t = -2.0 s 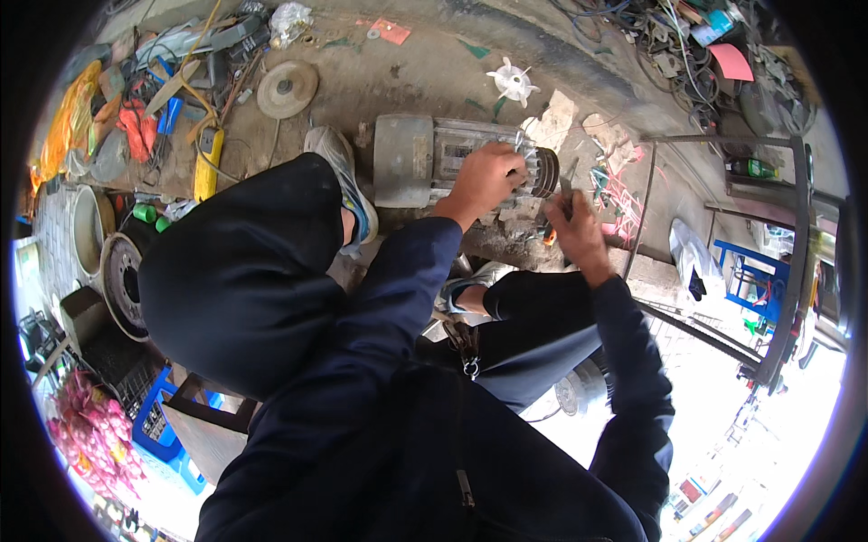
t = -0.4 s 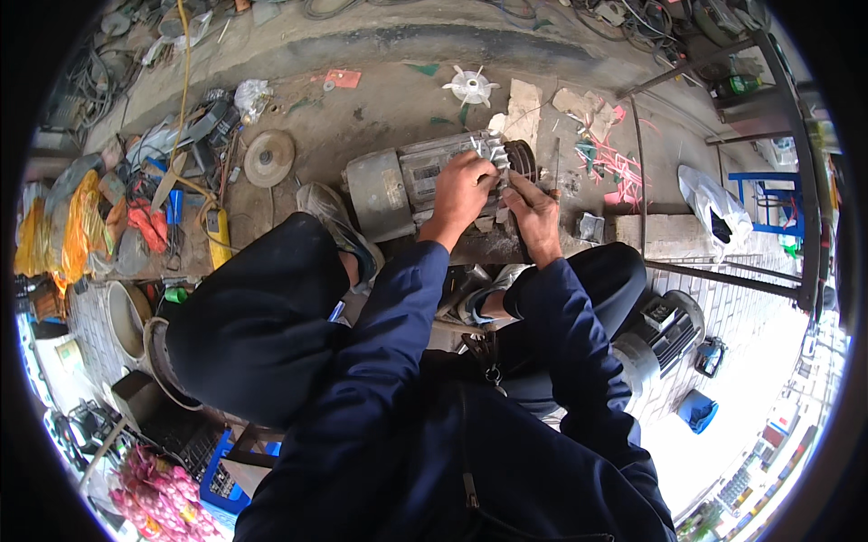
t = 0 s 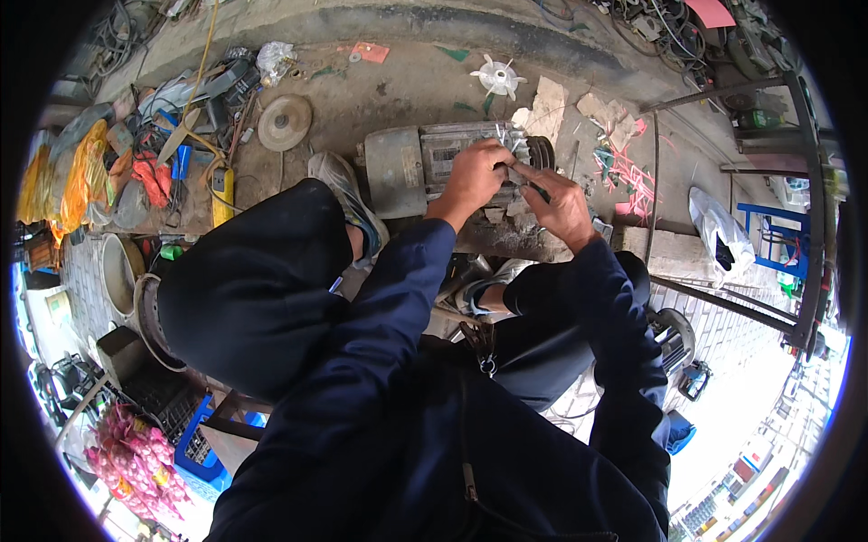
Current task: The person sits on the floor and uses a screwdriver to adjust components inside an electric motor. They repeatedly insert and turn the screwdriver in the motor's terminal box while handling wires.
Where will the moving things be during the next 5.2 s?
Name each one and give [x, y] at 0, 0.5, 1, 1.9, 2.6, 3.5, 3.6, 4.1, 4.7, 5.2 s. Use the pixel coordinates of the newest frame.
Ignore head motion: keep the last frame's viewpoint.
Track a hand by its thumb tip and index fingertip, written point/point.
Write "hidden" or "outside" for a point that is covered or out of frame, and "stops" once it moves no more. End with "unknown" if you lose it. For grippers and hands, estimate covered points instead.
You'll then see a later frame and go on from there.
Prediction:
teal and black utility knife: [534, 187] [540, 190] [582, 229] [736, 418] [590, 228] [548, 177] [545, 188] [518, 131] [560, 175] [545, 176]
bunch of thin motor lead wires: [505, 156] [503, 157] [505, 162] [488, 159] [483, 152] [499, 161] [503, 159] [498, 156] [508, 148] [506, 144]
left hand: [509, 170]/[511, 162] [507, 170]/[511, 162] [511, 173]/[509, 165] [485, 173]/[482, 167] [451, 148]/[463, 145] [501, 165]/[502, 156] [504, 164]/[506, 160] [498, 173]/[508, 172] [512, 152]/[507, 142] [508, 151]/[505, 149]
right hand: [529, 194]/[521, 168] [531, 192]/[530, 169] [574, 221]/[580, 198] [778, 414]/[783, 385] [595, 198]/[582, 199] [549, 130]/[526, 127] [541, 149]/[520, 146] [504, 134]/[509, 123] [556, 137]/[549, 141] [530, 174]/[532, 152]

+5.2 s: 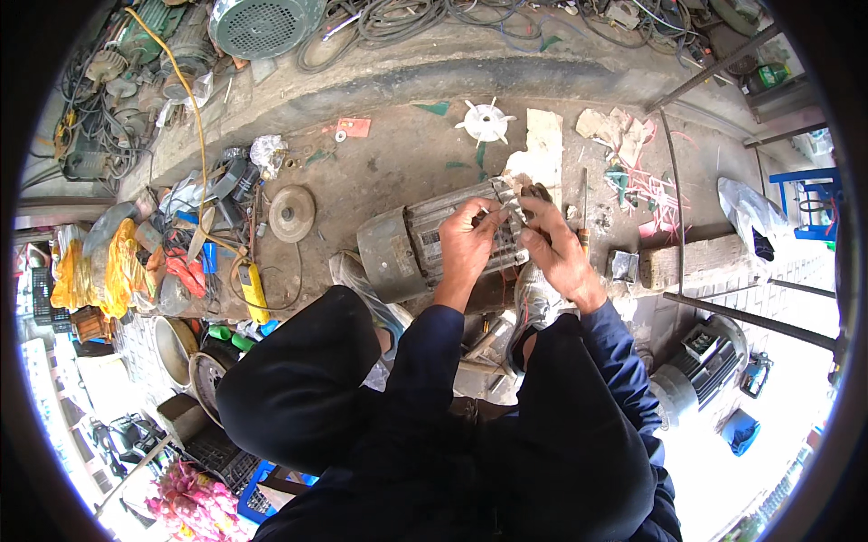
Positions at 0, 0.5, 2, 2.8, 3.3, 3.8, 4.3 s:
teal and black utility knife: [542, 234] [547, 256] [573, 238] [569, 270] [542, 238] [573, 231] [538, 225]
bunch of thin motor lead wires: [498, 205] [506, 213] [511, 221] [517, 223] [510, 218] [520, 222] [514, 224]
left hand: [502, 212]/[499, 210] [505, 220]/[503, 217] [511, 224]/[509, 219] stops
right hand: [525, 236]/[524, 210] [523, 229]/[515, 212] [555, 241]/[539, 217] [557, 217]/[546, 210] [531, 237]/[524, 213] [565, 238]/[551, 219] [523, 232]/[539, 224]

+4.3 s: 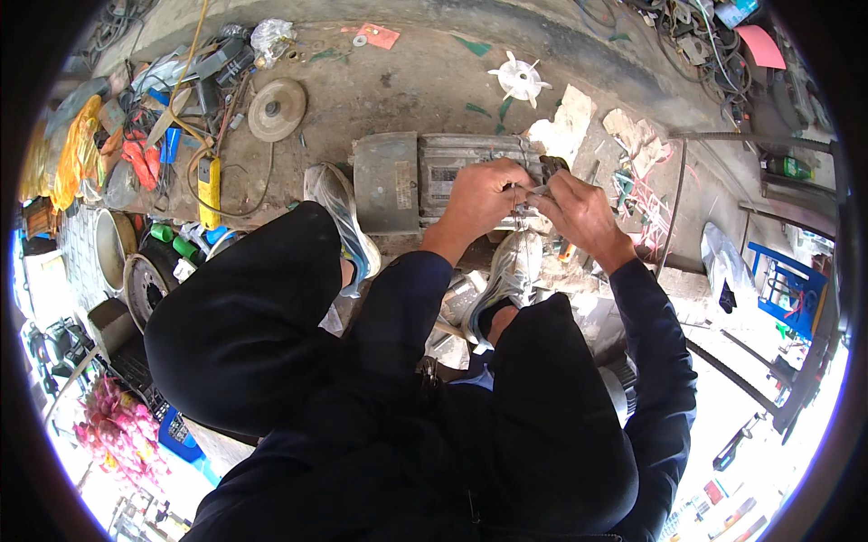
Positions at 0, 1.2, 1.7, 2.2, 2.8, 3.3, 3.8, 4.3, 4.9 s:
teal and black utility knife: [553, 199] [545, 255] [534, 259] [538, 249] [575, 209] [561, 202] [583, 207] [561, 204] [601, 220]
bunch of thin motor lead wires: [529, 190] [531, 193] [529, 190] [526, 186] [538, 185] [533, 187] [538, 187] [538, 183] [553, 183]
right hand: [535, 201]/[554, 198] [565, 192]/[547, 218] [549, 190]/[541, 210] [539, 182]/[529, 205] [568, 215]/[560, 187] [542, 201]/[542, 177] [558, 193]/[559, 179] [546, 193]/[546, 181] [589, 199]/[581, 188]

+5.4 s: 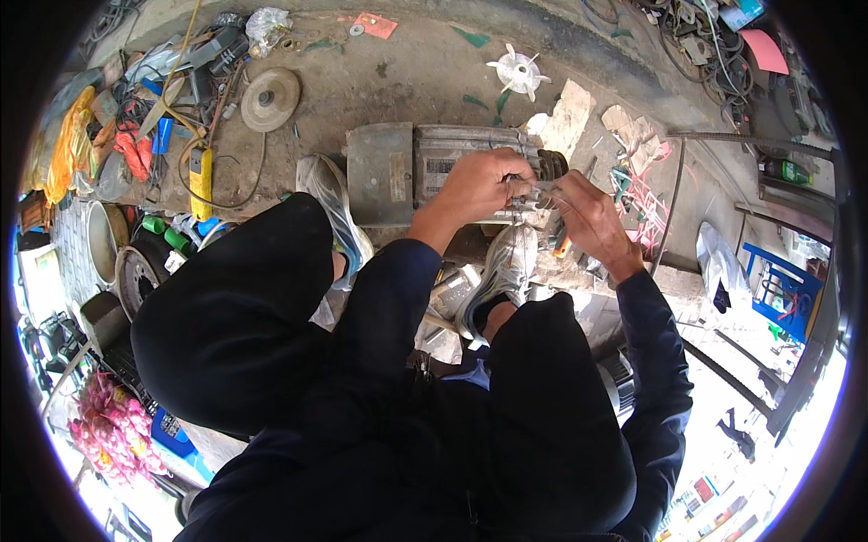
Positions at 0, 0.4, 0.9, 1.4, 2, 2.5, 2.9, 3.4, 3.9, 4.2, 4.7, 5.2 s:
teal and black utility knife: [563, 206] [550, 205] [569, 216] [547, 244] [566, 248] [559, 240] [579, 226] [559, 225] [550, 233] [587, 235] [589, 229] [562, 228]
bunch of thin motor lead wires: [536, 184] [531, 189] [534, 187] [553, 178] [548, 182] [538, 181] [538, 182] [541, 180] [537, 180] [546, 182] [531, 177] [540, 181]
left hand: [527, 190]/[528, 180] [524, 190]/[527, 180] [524, 186]/[527, 179] [530, 180]/[530, 172] [524, 181]/[526, 174] [524, 182]/[525, 172] [522, 183]/[524, 177] [525, 183]/[525, 176] [523, 180]/[526, 174] [520, 179]/[523, 170] [506, 175]/[509, 169] [524, 184]/[521, 173]
right hand: [555, 201]/[561, 192] [538, 212]/[555, 200] [550, 214]/[569, 216] [550, 200]/[539, 190] [572, 197]/[560, 183] [555, 204]/[553, 183] [559, 215]/[560, 186] [550, 201]/[552, 177] [554, 196]/[542, 179] [603, 191]/[590, 173] [605, 189]/[595, 176] [541, 221]/[546, 203]

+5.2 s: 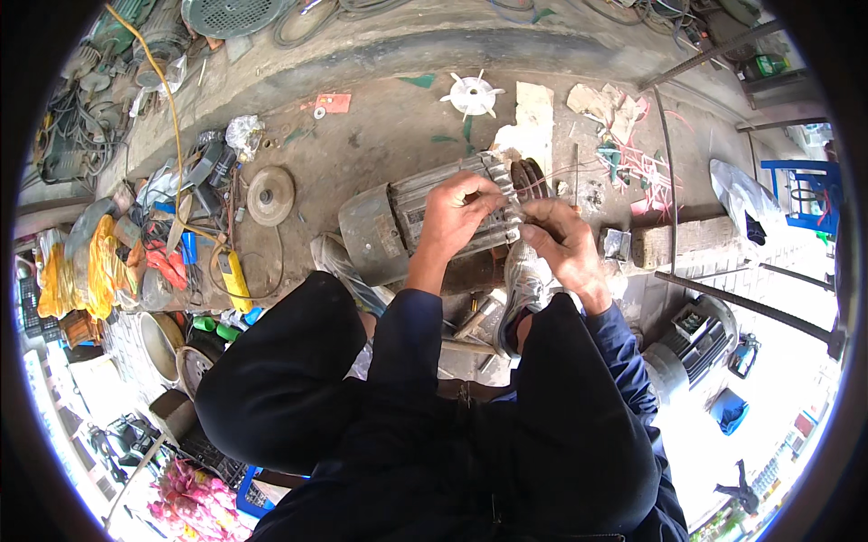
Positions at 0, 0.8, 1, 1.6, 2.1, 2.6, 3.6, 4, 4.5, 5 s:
teal and black utility knife: [549, 230] [548, 258] [540, 257] [564, 236] [559, 251] [547, 256] [544, 218] [560, 229] [560, 241] [535, 277]
left hand: [502, 202]/[496, 193] [505, 209]/[502, 202] [504, 208]/[503, 201] [506, 214]/[507, 205] [511, 212]/[505, 207] [510, 212]/[507, 204] [511, 218]/[511, 206] [511, 217]/[512, 206] [510, 213]/[511, 203] [511, 210]/[510, 203]
right hand: [526, 232]/[528, 212] [546, 217]/[534, 200] [533, 218]/[521, 205] [550, 236]/[532, 211] [553, 214]/[535, 202] [537, 224]/[527, 201] [530, 221]/[541, 211] [543, 236]/[562, 223] [534, 220]/[546, 228] [540, 201]/[538, 234]

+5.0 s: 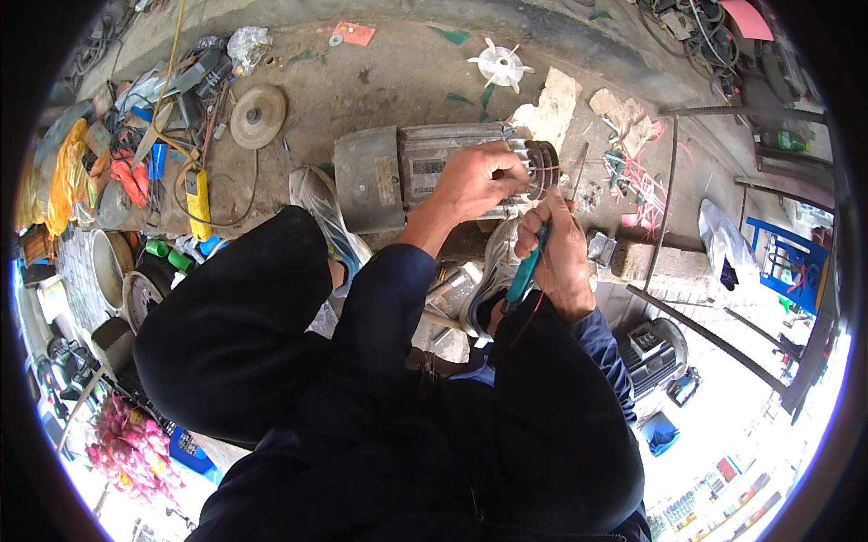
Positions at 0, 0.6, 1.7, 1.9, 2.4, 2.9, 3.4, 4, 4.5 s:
teal and black utility knife: [530, 260] [559, 221] [553, 203] [576, 213] [592, 232] [547, 246] [535, 248] [552, 211] [568, 216]
bunch of thin motor lead wires: [541, 175] [539, 169] [528, 174] [534, 176] [537, 173] [542, 174] [537, 175] [532, 182] [524, 160]
left hand: [520, 187]/[521, 180] [525, 172]/[524, 165] [520, 184]/[518, 182] [520, 183]/[518, 181] [523, 183]/[519, 178] [524, 182]/[522, 172] [519, 185]/[520, 178] [516, 187]/[514, 177] [503, 159]/[500, 154]
right hand: [554, 187]/[543, 218] [562, 208]/[559, 194] [538, 204]/[535, 178] [552, 209]/[552, 183] [564, 226]/[571, 200] [551, 204]/[539, 224] [532, 185]/[527, 213] [537, 206]/[544, 210] [565, 199]/[574, 202]

